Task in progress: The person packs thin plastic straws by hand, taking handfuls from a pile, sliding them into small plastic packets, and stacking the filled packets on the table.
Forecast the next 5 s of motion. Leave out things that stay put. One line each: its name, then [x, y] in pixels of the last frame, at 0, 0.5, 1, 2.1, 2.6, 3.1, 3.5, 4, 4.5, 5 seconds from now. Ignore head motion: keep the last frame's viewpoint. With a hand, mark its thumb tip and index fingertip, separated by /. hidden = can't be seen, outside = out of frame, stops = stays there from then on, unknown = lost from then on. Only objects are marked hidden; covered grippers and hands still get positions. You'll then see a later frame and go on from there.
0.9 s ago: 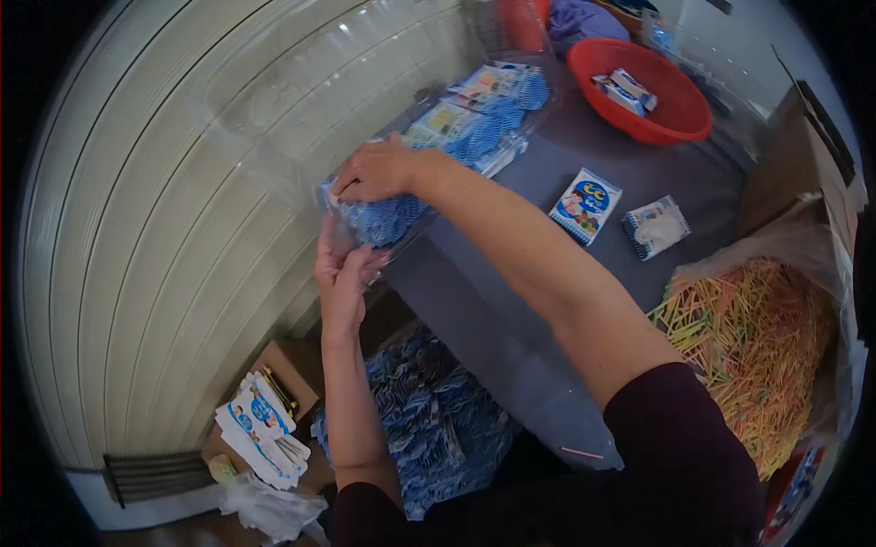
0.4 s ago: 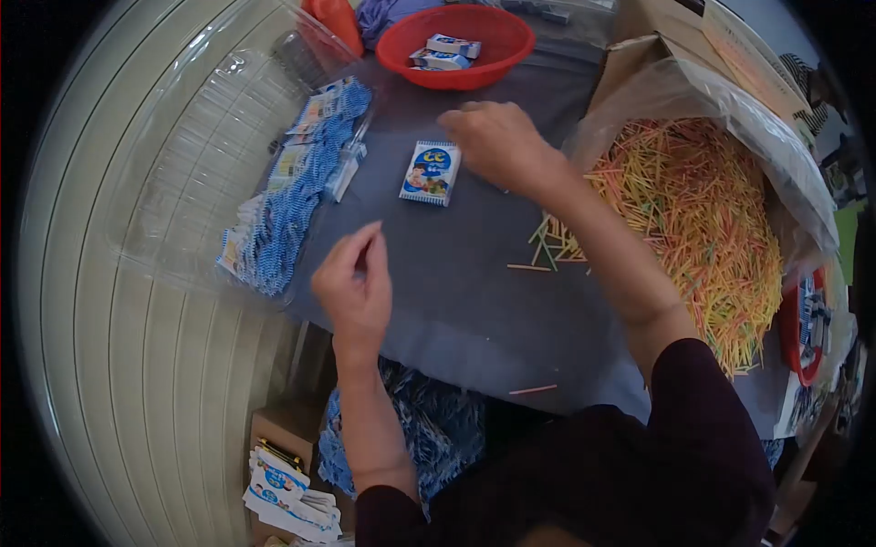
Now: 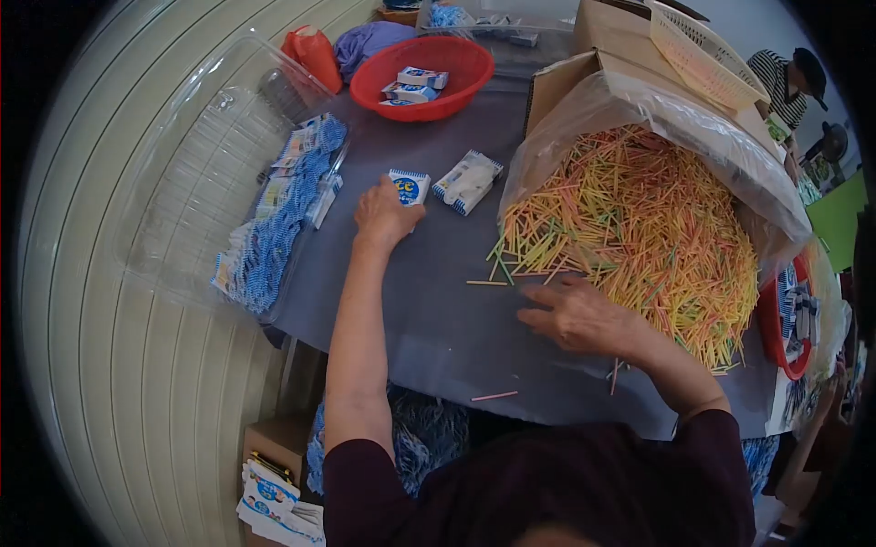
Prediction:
blue and white printed plastic packet: [405, 193] [486, 277] [578, 349] [545, 250] [621, 278] [581, 301] [464, 363] [367, 372] [388, 421] [388, 451]
left hand: [419, 210]/[384, 182] [483, 299]/[472, 292] [473, 300]/[469, 305] [448, 343]/[431, 290] [461, 324]/[446, 282] [554, 294]/[500, 221] [456, 352]/[414, 293] [374, 397]/[360, 378] [364, 429]/[356, 414] [311, 485]/[326, 404]
right hand: [543, 329]/[524, 316] [510, 301]/[500, 285] [591, 364]/[584, 317] [556, 262]/[545, 229] [632, 285]/[643, 236] [591, 313]/[604, 246] [476, 370]/[455, 301] [398, 370]/[380, 330] [387, 429]/[372, 359] [411, 447]/[397, 429]

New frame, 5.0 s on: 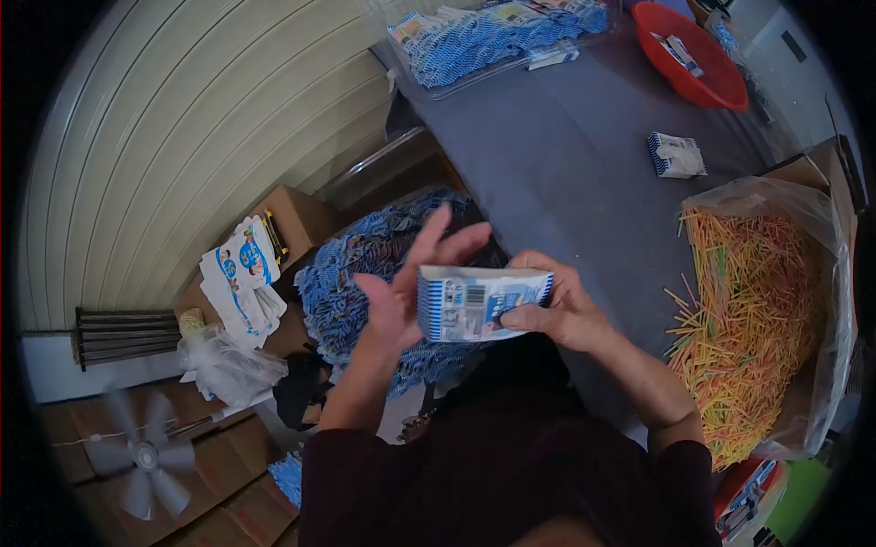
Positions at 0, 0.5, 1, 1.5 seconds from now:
blue and white printed plastic packet: [482, 304] [530, 258] [505, 278] [646, 261]
left hand: [363, 277]/[446, 208] [542, 260]/[531, 237] [468, 201]/[498, 237] [635, 261]/[632, 242]
right hand: [502, 318]/[503, 289] [532, 273]/[536, 248] [526, 293]/[543, 276] [639, 290]/[645, 280]

